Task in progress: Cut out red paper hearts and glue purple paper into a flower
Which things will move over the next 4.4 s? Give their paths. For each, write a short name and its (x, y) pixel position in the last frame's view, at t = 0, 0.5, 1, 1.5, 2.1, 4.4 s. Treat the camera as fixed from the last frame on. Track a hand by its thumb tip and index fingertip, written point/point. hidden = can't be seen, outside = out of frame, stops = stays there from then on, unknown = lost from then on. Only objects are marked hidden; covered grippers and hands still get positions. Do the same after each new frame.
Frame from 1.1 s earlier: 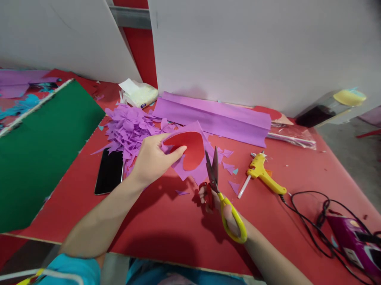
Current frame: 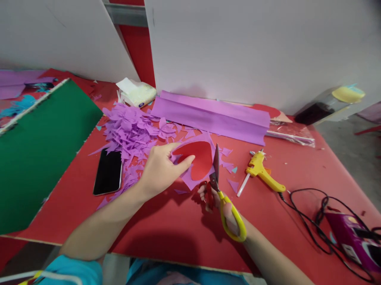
red paper heart on purple paper: (196, 157) (196, 159) (197, 159) (198, 158) (199, 158) (202, 163)
left hand: (193, 156)/(191, 150) (192, 157)/(191, 151) (193, 158)/(192, 154) (193, 158)/(191, 153) (194, 158)/(191, 153) (198, 163)/(199, 157)

